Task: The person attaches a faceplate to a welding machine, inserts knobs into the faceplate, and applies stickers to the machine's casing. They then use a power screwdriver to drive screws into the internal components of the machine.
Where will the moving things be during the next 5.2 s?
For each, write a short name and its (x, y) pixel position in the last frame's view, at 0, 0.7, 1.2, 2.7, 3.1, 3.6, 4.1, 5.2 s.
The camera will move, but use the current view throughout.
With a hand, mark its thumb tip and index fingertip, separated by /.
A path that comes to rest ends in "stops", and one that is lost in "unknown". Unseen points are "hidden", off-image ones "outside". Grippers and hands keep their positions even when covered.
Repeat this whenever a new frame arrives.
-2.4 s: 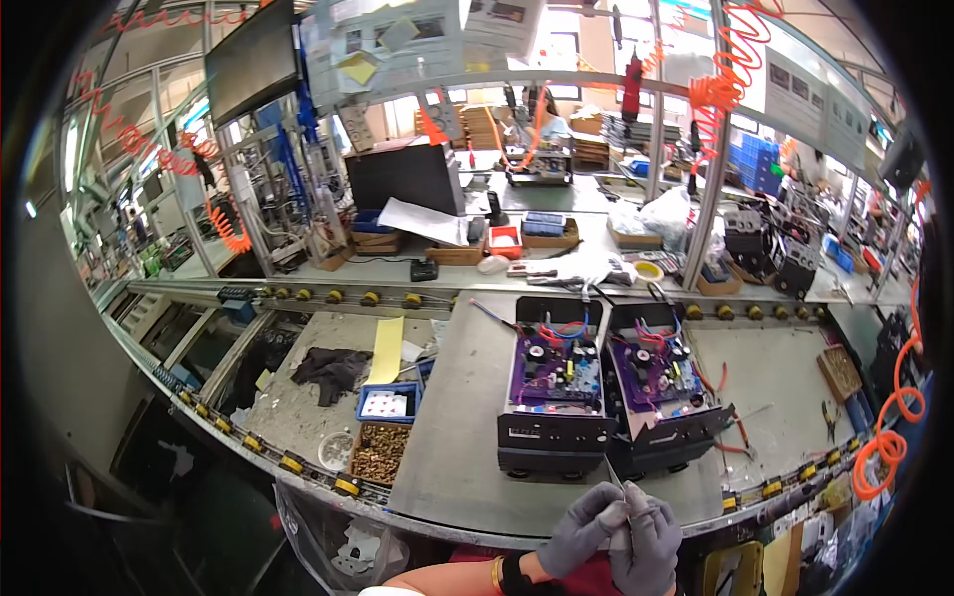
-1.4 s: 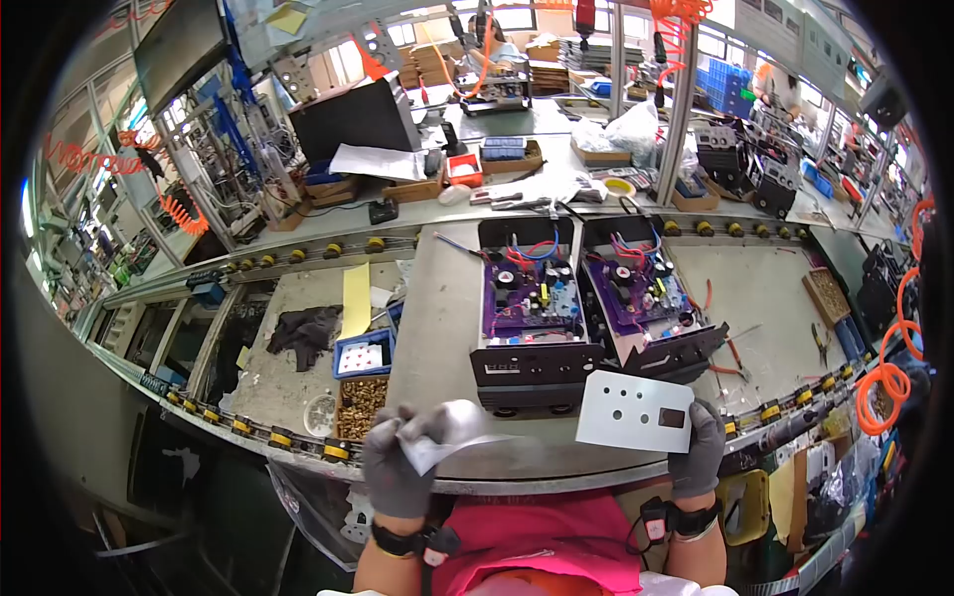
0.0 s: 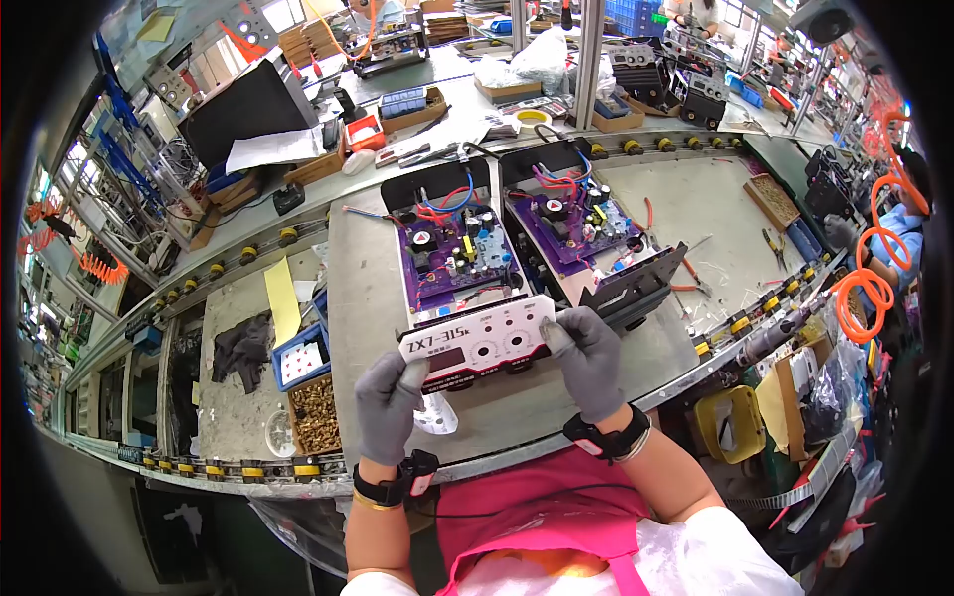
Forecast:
white ZX7-315 faceplate: hidden hidden hidden (645, 392) (616, 373) (612, 363) (621, 362) (636, 368)
white faceplate backing paper: (434, 414) (432, 413) (426, 404) (626, 492) (622, 484) (616, 482) (483, 469) (581, 465)
white faceplate backing paper: hidden hidden hidden (638, 400) (617, 392) (613, 386) (537, 390) (580, 454)
left hand: (419, 362)/(426, 363) (418, 359)/(425, 353) (419, 355)/(408, 372) (637, 408)/(636, 416) (614, 405)/(618, 404) (609, 403)/(618, 401) (440, 411)/(461, 382) (584, 394)/(584, 386)
right hand: (546, 327)/(547, 328) (544, 328)/(547, 327) (533, 321)/(550, 328) (658, 437)/(658, 399) (632, 435)/(635, 394) (625, 431)/(630, 389) (693, 345)/(679, 336) (681, 298)/(666, 284)

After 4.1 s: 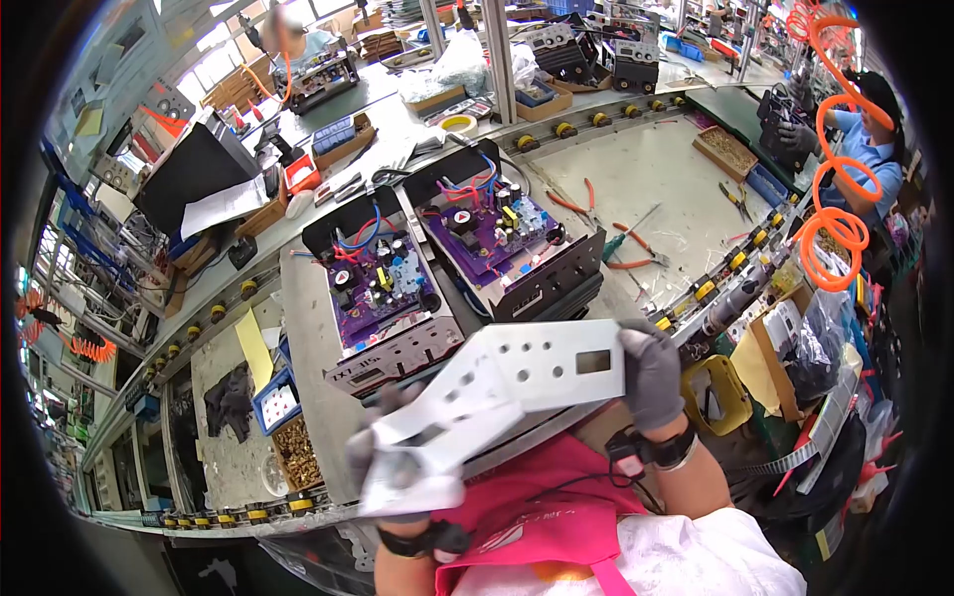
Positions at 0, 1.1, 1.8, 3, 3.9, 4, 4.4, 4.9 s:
white ZX7-315 faceplate: (549, 365) (556, 372) (544, 319) (544, 319) (538, 312) stops
white faceplate backing paper: (410, 489) (514, 476) (504, 415) (505, 410) (496, 427) (496, 446) (322, 561) hidden
white faceplate backing paper: (452, 410) (511, 465) (502, 408) (502, 404) (495, 420) (494, 438) (321, 554) hidden
left hand: (362, 441)/(375, 412) (502, 406)/(508, 397) (486, 345)/(482, 341) (492, 341)/(483, 353) (483, 340)/(467, 343) (475, 362)/(466, 344) (265, 515)/(263, 499) (298, 539)/(309, 531)
right hand: (628, 333)/(612, 326) (609, 285)/(594, 272) (604, 307)/(600, 310) (604, 301)/(601, 306) (591, 312)/(618, 317) (622, 322)/(637, 331) (852, 297)/(850, 289) (849, 289)/(850, 280)

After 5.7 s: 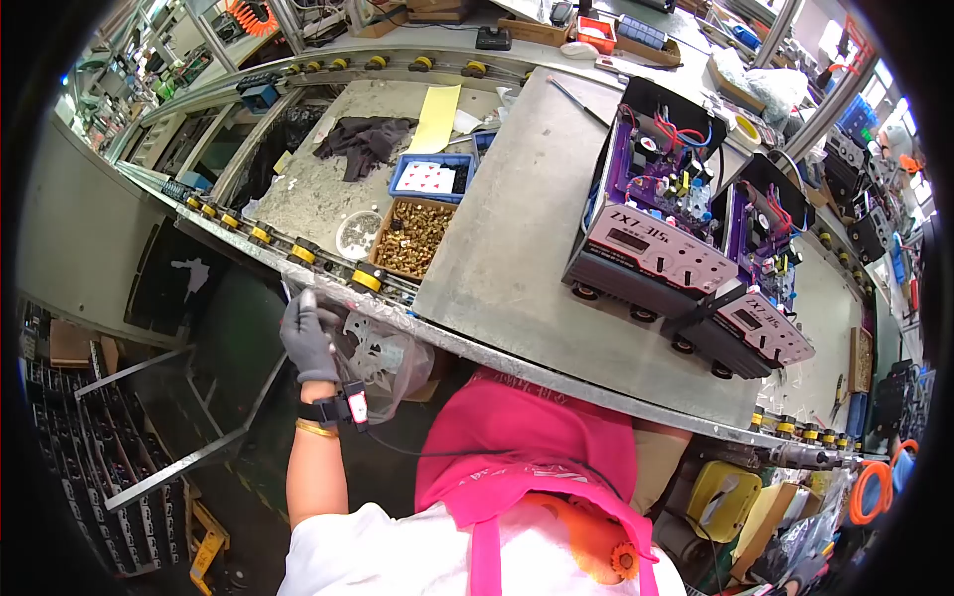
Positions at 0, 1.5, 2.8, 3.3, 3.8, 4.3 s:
black control knob: hidden (650, 394) (788, 374) (783, 363) (777, 360) (774, 358)
left hand: (308, 292)/(321, 293) (652, 402)/(658, 362) (714, 374)/(718, 367) (716, 371)/(718, 365) (715, 371)/(716, 367) (718, 388)/(716, 369)

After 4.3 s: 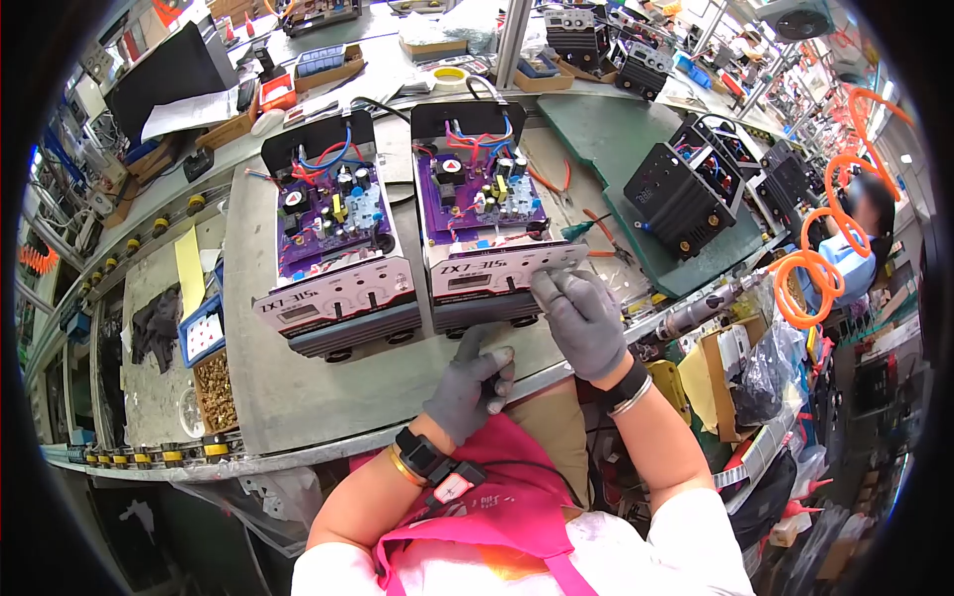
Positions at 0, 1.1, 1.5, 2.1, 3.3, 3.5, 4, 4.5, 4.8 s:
black control knob: hidden (478, 398) (482, 381) (527, 311) (514, 285) stops
black control knob: hidden hidden (468, 413) (455, 403) (454, 394) (449, 403) (439, 378) (361, 311) (358, 310)
black control knob: hidden hidden hidden hidden (454, 405) (445, 407) (422, 411) (362, 406) (370, 402)
left hand: (507, 352)/(504, 329) (487, 366)/(502, 349) (477, 355)/(500, 348) (457, 346)/(476, 340) (433, 360)/(466, 360) (467, 390)/(457, 365) (421, 387)/(431, 362) (343, 370)/(354, 348) (357, 367)/(364, 346)
right hand: (549, 307)/(536, 280) (543, 286)/(569, 224) (532, 343)/(557, 283) (532, 318)/(526, 290) (483, 387)/(459, 352) (466, 414)/(431, 381) (448, 385)/(431, 361) (374, 317)/(353, 300) (371, 321)/(348, 302)

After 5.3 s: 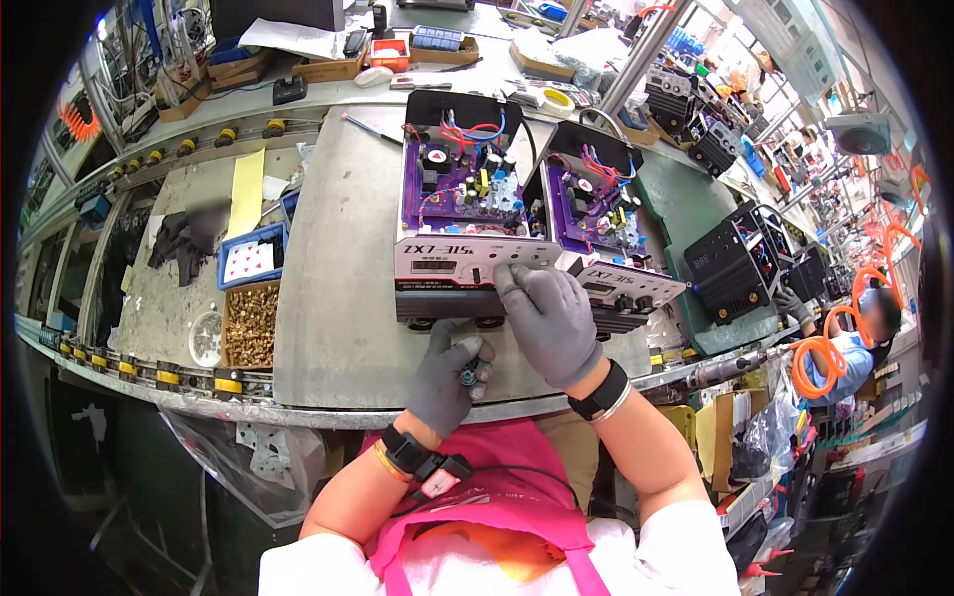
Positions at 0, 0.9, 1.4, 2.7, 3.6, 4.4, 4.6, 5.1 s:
black control knob: (470, 377) (486, 362) (484, 366) (468, 284) (477, 279) stops
left hand: (475, 339)/(473, 321) (466, 341)/(493, 370) (466, 344)/(482, 365) (479, 338)/(474, 329) (482, 342)/(474, 325) (309, 322)/(318, 314) (250, 303)/(247, 290) (249, 304)/(246, 290)
right hand: (512, 303)/(501, 274) (494, 377)/(493, 347) (485, 380)/(474, 341) (480, 306)/(478, 290) (512, 294)/(518, 230) (627, 310)/(679, 267) (622, 310)/(665, 263) (669, 302)/(645, 290)

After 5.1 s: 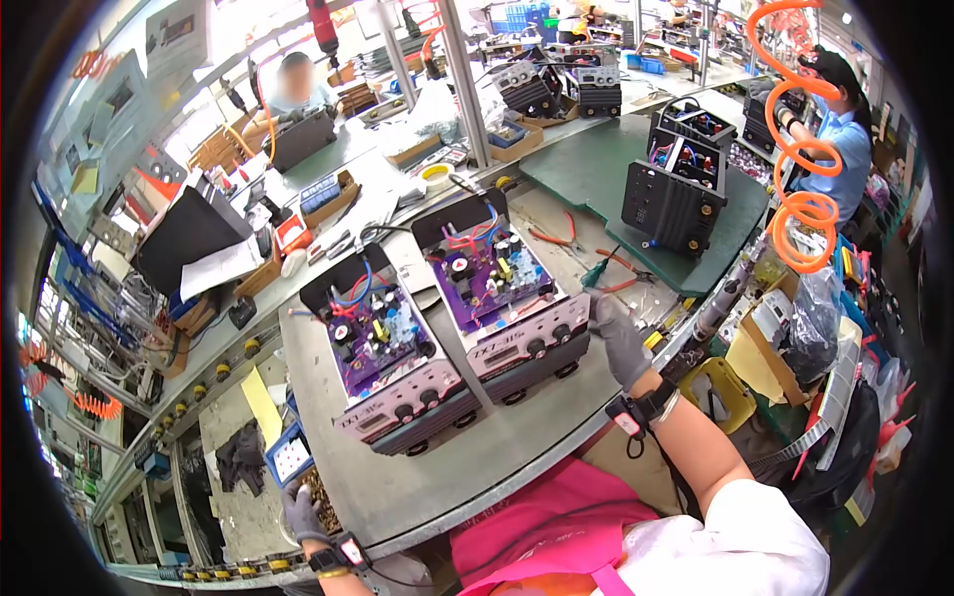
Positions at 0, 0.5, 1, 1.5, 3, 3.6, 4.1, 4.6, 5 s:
open welding machine with purple circuit board: (380, 346) (380, 346) (274, 410) (137, 513) (137, 513) (137, 513) hidden hidden hidden
open welding machine with purple circuit board: (496, 291) (492, 297) (371, 378) (155, 515) (155, 515) (155, 515) hidden hidden hidden
gray conveyor pallet: (440, 387) (440, 387) (361, 426) (268, 451) (154, 502) (154, 502) hidden hidden hidden
green conveyor pallet: (626, 186) (626, 186) (626, 186) (626, 186) (580, 234) (499, 358) stops
black open-top welding machine: (674, 198) (674, 198) (674, 198) (674, 198) (613, 244) (409, 387) stops
black open-top welding machine: (693, 134) (693, 134) (693, 134) (693, 134) (631, 167) (523, 258) stops
long strip of stickers: (835, 380) (835, 380) (835, 380) (835, 380) (835, 380) (835, 380) (835, 380) (845, 374) (864, 372)
left hand: (303, 489)/(296, 481) (322, 522)/(317, 522) (326, 534)/(316, 529) (374, 505)/(334, 491) (332, 523)/(306, 511) (300, 495)/(282, 484) (396, 450)/(367, 439) (395, 444)/(359, 436) (545, 495)/(527, 464)
right hand: (602, 302)/(585, 299) (563, 327)/(552, 329) (433, 399)/(429, 382) (556, 289)/(552, 288) (575, 306)/(579, 288) (458, 539)/(425, 532) (709, 415)/(707, 400) (815, 416)/(838, 384) (878, 370)/(877, 363)

